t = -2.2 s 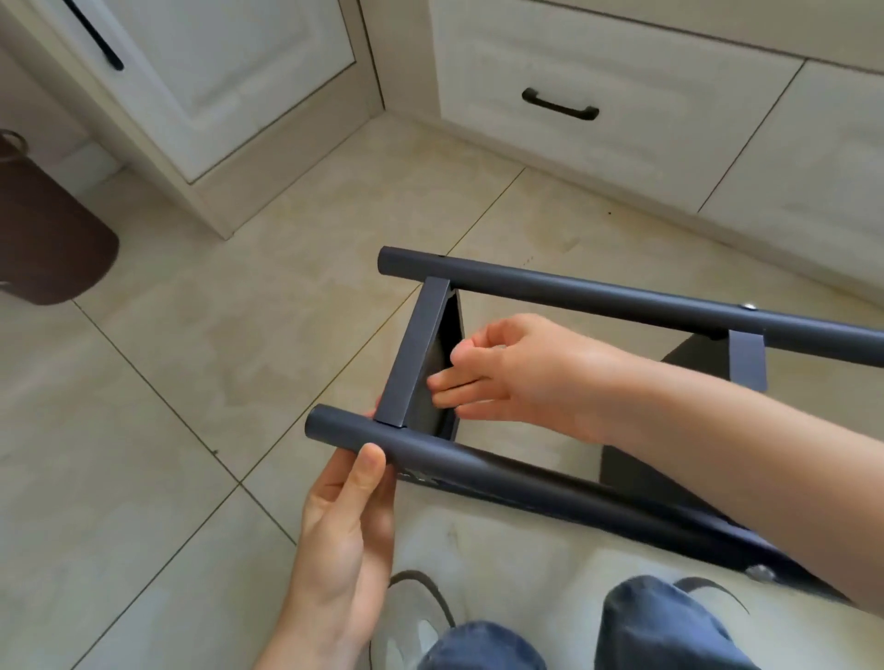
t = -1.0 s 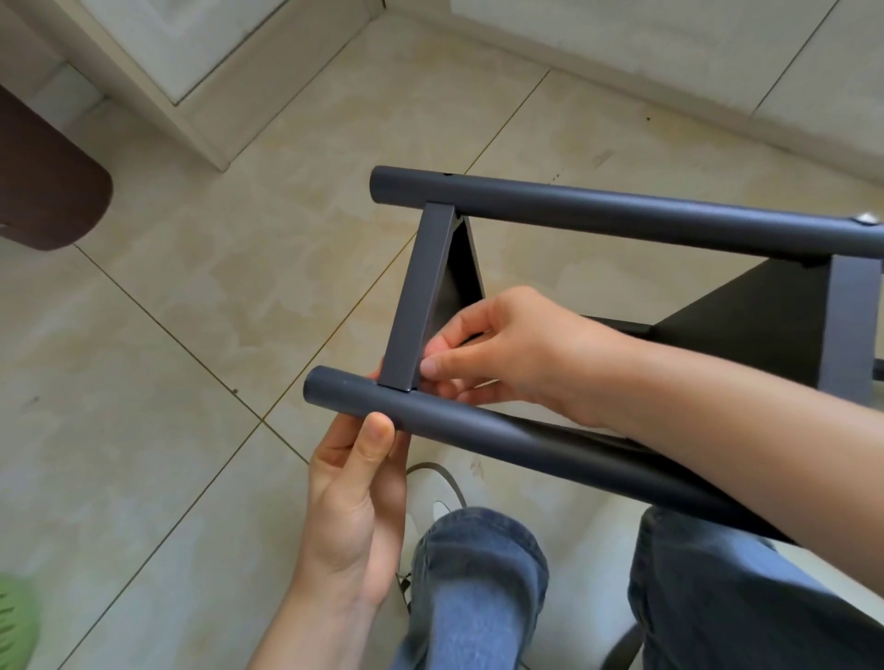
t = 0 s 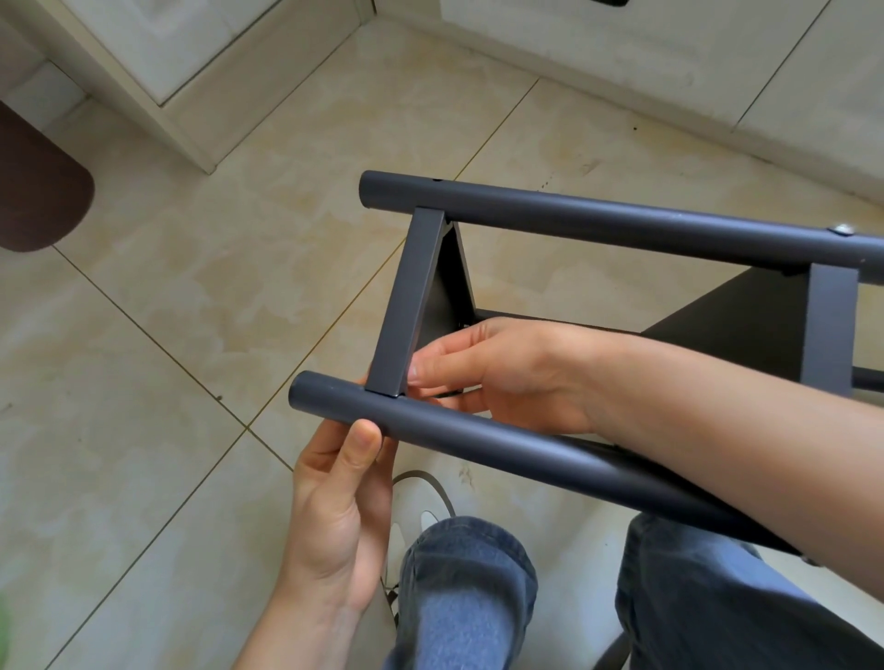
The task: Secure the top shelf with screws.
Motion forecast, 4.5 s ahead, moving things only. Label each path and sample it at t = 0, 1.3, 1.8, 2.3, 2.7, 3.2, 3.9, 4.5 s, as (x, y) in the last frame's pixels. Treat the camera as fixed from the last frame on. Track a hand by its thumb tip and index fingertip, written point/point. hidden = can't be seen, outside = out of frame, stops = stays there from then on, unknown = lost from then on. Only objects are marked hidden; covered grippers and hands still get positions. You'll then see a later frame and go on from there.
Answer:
right hand: (398, 377)/(399, 382) (391, 369)/(422, 403) (387, 365)/(429, 404) (382, 368)/(391, 399) (397, 372)/(398, 381) (393, 370)/(408, 392) (390, 365)/(399, 387) (391, 362)/(387, 379)

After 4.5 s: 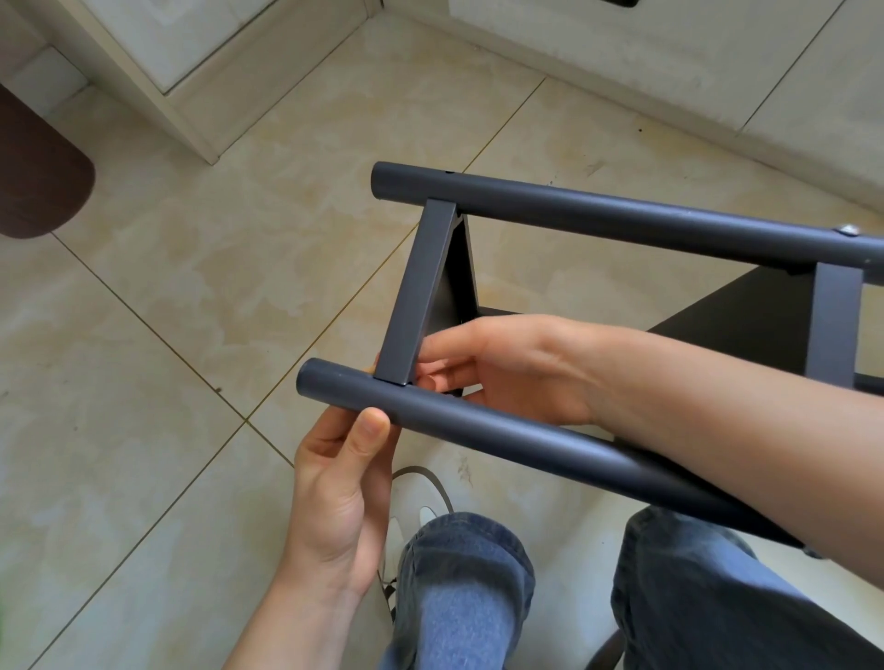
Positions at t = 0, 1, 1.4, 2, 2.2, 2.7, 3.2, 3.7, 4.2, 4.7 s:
right hand: (396, 356)/(392, 373) (400, 361)/(398, 379) (398, 362)/(403, 380) (403, 358)/(397, 373) (401, 367)/(397, 375) (402, 366)/(399, 376) (396, 359)/(396, 380) (398, 365)/(423, 393) (397, 362)/(427, 388) (399, 363)/(389, 380)

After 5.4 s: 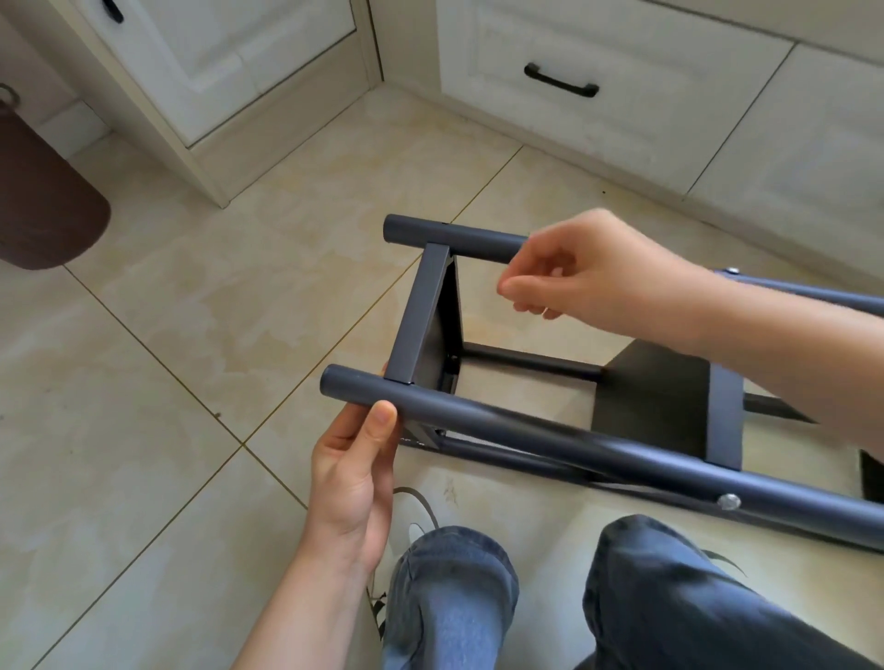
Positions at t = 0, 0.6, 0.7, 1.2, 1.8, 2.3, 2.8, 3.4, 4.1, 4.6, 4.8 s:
black three-tier metal shelf rack: (656, 401) (678, 404) (686, 409) outside hidden hidden hidden hidden hidden hidden hidden
left hand: (395, 415)/(400, 382) (398, 397)/(403, 375) (396, 398)/(402, 377) outside unknown
right hand: (503, 285)/(504, 296) (577, 257)/(569, 256) (583, 254)/(585, 264) outside unknown

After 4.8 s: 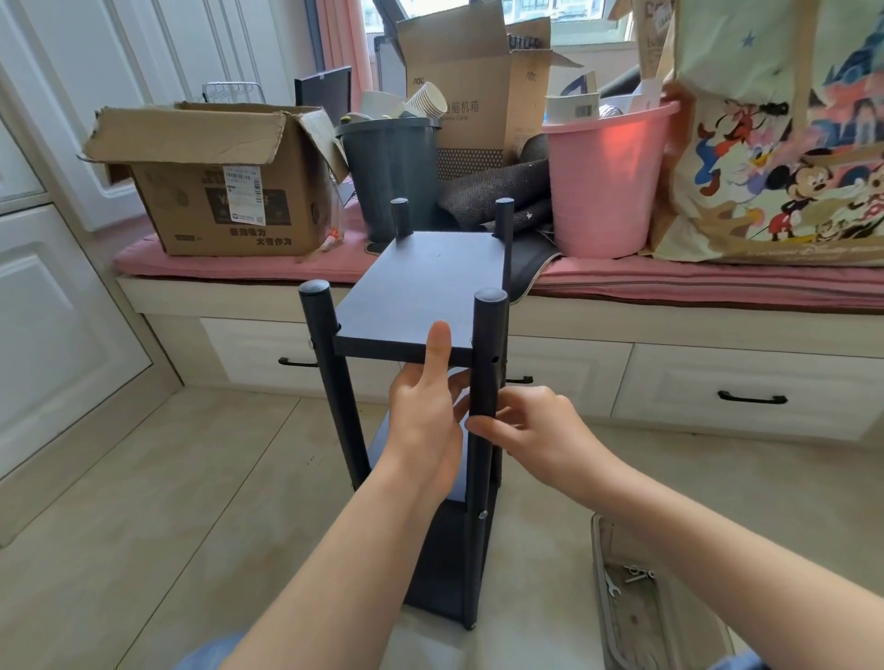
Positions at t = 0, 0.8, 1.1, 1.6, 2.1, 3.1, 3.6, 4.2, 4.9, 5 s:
black three-tier metal shelf rack: (453, 470) (513, 461) (534, 453) (535, 441) (537, 445) (514, 447) (471, 442) (463, 440) (456, 440) (456, 442)
left hand: (446, 320)/(468, 342) (503, 327)/(513, 345) (517, 327)/(521, 340) (502, 329)/(531, 345) (497, 329)/(530, 346) (515, 328)/(514, 336) (497, 324)/(507, 331) (492, 327)/(510, 337) stops
right hand: (466, 416)/(468, 412) (643, 505)/(639, 498) (642, 563)/(638, 559) (632, 573)/(628, 578) (611, 576)/(601, 569) (581, 504)/(566, 506) (579, 359)/(587, 353) (577, 379)/(579, 375) (577, 370)/(594, 369) (577, 371)/(594, 370)

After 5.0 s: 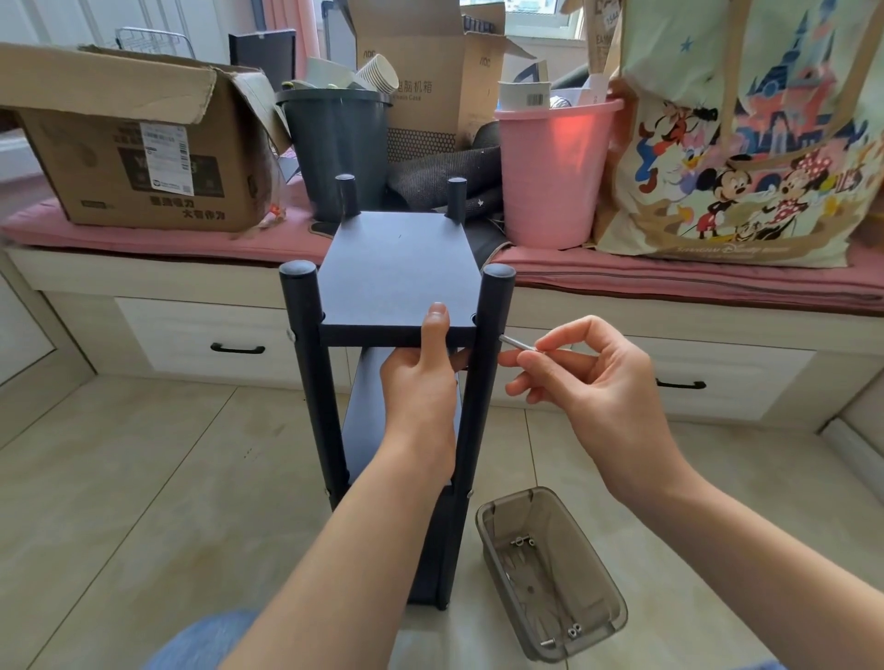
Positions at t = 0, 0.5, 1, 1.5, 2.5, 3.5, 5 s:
black three-tier metal shelf rack: (401, 428) (403, 429) (402, 431) (403, 428) (405, 424) (404, 427) (356, 428)
left hand: (436, 304)/(455, 320) (435, 306)/(459, 322) (437, 305)/(461, 319) (436, 304)/(459, 318) (436, 307)/(454, 319) (432, 306)/(449, 314) (307, 316)/(287, 327)
right hand: (524, 354)/(540, 353) (513, 351)/(533, 356) (500, 346)/(518, 351) (492, 342)/(509, 345) (487, 335)/(504, 341) (496, 344)/(506, 342) (365, 367)/(385, 295)

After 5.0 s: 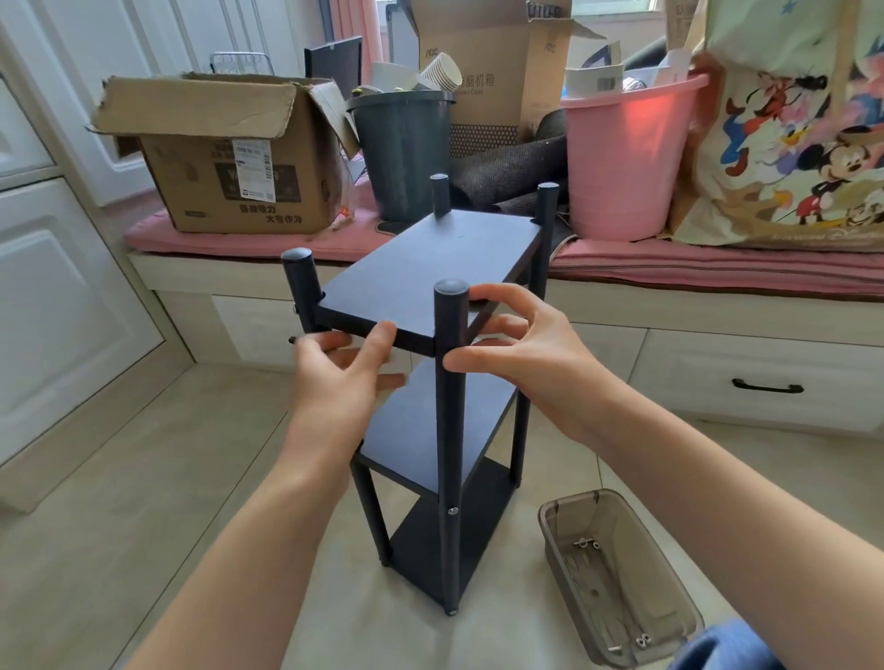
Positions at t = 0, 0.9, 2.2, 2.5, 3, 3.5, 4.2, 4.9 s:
black three-tier metal shelf rack: (431, 421) (436, 422) (537, 379) (547, 376) (535, 378) (498, 395) (419, 387) (276, 421)
left hand: (387, 315)/(367, 324) (471, 351)/(465, 299) (548, 325)/(521, 287) (558, 322)/(534, 277) (548, 326)/(530, 287) (546, 325)/(524, 293) (451, 289)/(435, 277) (160, 338)/(164, 328)
right hand: (441, 364)/(459, 295) (479, 320)/(473, 285) (598, 546)/(589, 547) (605, 545)/(589, 539) (595, 546)/(593, 549) (564, 477)/(561, 474) (460, 368)/(449, 386) (286, 394)/(284, 407)

